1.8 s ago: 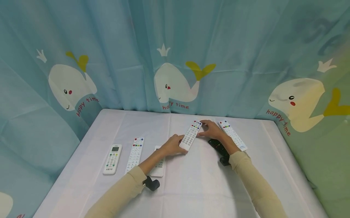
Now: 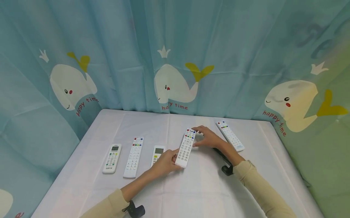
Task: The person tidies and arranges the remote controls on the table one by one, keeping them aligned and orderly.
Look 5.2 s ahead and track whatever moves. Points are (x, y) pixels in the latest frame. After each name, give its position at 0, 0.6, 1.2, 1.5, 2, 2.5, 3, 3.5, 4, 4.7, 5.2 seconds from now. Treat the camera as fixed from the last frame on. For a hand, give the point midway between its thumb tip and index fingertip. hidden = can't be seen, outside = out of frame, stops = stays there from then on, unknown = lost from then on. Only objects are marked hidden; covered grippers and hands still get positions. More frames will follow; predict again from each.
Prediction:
white remote with gray buttons: (186, 148) (185, 154) (184, 161) (183, 161) stops
left hand: (182, 159) (181, 166) (182, 176) (181, 177) (179, 176) (180, 177) (180, 177) (180, 176) (180, 166) (184, 151) (193, 149)
right hand: (192, 137) (190, 143) (187, 149) (187, 150) (186, 150) (187, 151) (187, 151) (188, 150) (193, 146) (209, 145) (220, 149)

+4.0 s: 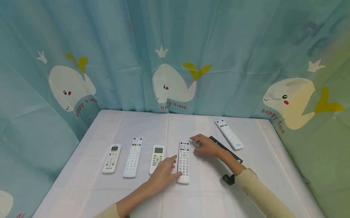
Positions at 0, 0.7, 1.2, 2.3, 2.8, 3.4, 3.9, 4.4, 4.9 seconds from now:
left hand: (179, 165) (183, 150) (192, 148) (210, 141) (212, 142) (212, 141) (213, 144) stops
right hand: (192, 146) (208, 144) (219, 147) (236, 160) (236, 162) (235, 164) (233, 165) stops

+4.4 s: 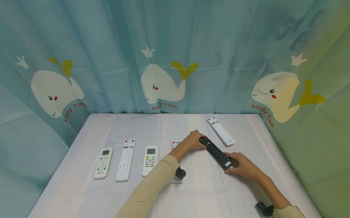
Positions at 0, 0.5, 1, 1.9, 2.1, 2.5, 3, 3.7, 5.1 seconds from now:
black remote: (215, 152) (216, 153) (215, 154) (207, 159) (205, 159) (203, 160) (200, 161) stops
left hand: (205, 143) (206, 142) (205, 143) (201, 145) (199, 146) (198, 146) stops
right hand: (225, 163) (225, 163) (223, 166) (214, 171) (211, 172) (207, 174) (203, 174) (202, 174) (204, 176)

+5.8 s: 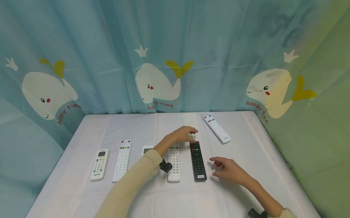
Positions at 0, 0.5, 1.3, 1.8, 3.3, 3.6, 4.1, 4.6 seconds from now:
left hand: (197, 136) (205, 129) (206, 123) (208, 124) (208, 122) (207, 121) (207, 124) (210, 123)
right hand: (211, 168) (220, 152) (227, 141) (229, 140) (225, 139) (225, 140) (225, 143) (227, 144)

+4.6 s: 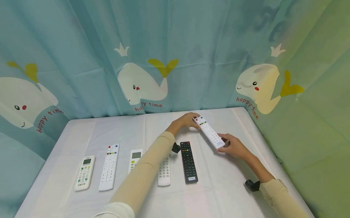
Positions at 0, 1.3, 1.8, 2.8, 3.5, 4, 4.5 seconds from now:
white remote with blue logo: (209, 131) (215, 138) (216, 142) (220, 153) (221, 159) stops
left hand: (200, 122) (208, 127) (209, 130) (213, 139) (214, 145) stops
right hand: (217, 143) (222, 151) (223, 156) (225, 167) (224, 173) stops

